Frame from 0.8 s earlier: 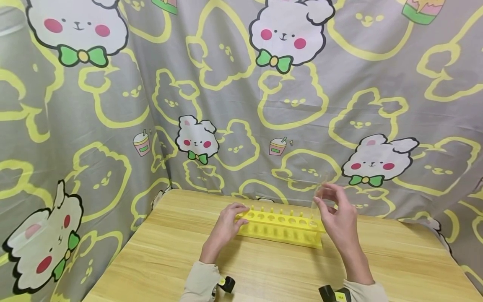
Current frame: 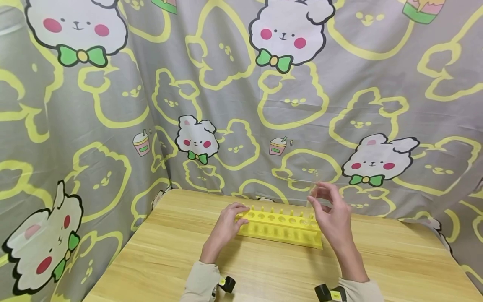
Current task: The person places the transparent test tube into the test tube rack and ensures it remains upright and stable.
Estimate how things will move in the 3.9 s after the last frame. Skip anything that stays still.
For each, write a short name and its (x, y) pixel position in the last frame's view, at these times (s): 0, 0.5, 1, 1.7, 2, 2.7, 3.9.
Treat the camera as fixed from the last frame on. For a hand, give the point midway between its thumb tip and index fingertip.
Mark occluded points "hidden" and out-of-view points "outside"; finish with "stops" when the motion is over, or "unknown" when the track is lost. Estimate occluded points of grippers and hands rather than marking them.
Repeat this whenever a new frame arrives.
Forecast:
transparent test tube: (311, 197) (307, 197) (305, 196) (301, 197) (301, 197) (298, 196) (292, 195)
right hand: (315, 193) (311, 193) (308, 191) (305, 191) (303, 192) (301, 191) (294, 192)

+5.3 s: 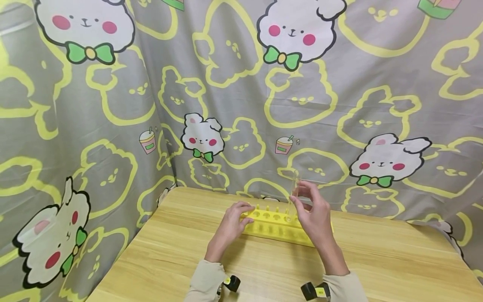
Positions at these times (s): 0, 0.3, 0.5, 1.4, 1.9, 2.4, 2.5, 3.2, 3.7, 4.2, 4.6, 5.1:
transparent test tube: (293, 194) (293, 193) (292, 192) (292, 193) (292, 197) (291, 198) (291, 199) (292, 204) (293, 206) (291, 208) stops
right hand: (295, 192) (295, 191) (295, 192) (293, 192) (292, 195) (292, 196) (292, 196) (293, 200) (294, 201) (293, 202) stops

